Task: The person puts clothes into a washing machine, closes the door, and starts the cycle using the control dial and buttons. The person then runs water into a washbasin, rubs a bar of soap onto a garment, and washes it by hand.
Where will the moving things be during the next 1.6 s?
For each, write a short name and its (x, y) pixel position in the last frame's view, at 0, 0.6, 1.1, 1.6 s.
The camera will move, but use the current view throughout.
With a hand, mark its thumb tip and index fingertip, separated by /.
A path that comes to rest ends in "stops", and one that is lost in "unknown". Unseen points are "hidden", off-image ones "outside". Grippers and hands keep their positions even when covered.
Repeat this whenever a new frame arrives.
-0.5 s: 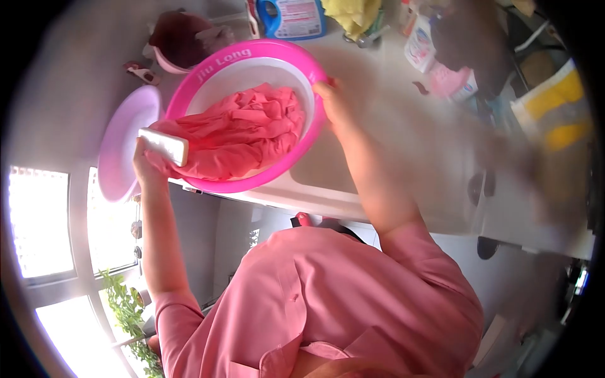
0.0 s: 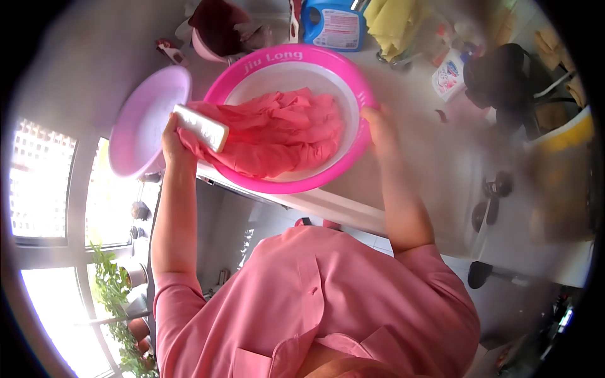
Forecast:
pink-rimmed plastic washbasin: (288, 118) (259, 149) (178, 273) (212, 288)
coral pink garment: (268, 134) (243, 157) (174, 280) (207, 299)
white bar of soap: (201, 128) (189, 154) (146, 286) (203, 318)
left hand: (173, 113)/(184, 108) (154, 145)/(164, 139) (117, 283)/(123, 276) (188, 321)/(191, 314)
right hand: (361, 109)/(361, 102) (364, 119)/(361, 109) (259, 240)/(256, 217) (249, 266)/(248, 261)

